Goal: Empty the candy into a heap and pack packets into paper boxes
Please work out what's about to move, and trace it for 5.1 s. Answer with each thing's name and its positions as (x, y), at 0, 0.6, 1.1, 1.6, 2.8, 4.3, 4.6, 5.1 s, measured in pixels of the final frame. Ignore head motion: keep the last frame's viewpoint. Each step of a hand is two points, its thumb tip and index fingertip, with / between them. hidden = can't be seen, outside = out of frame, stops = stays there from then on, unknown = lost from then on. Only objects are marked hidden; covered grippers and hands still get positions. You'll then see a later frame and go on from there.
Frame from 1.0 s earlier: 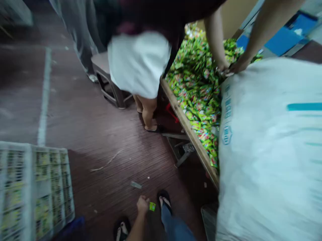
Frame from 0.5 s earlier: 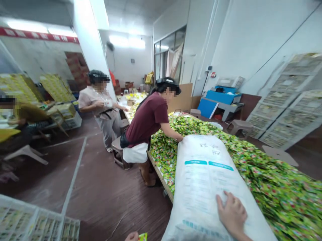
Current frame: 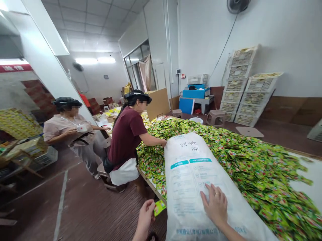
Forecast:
left hand: (158, 200)/(154, 203) (168, 140)/(167, 138) unknown
right hand: (203, 191)/(206, 185) (212, 200)/(218, 196) (214, 209)/(223, 206) (216, 211)/(225, 208) (212, 212)/(220, 207) (215, 215)/(222, 210) stops

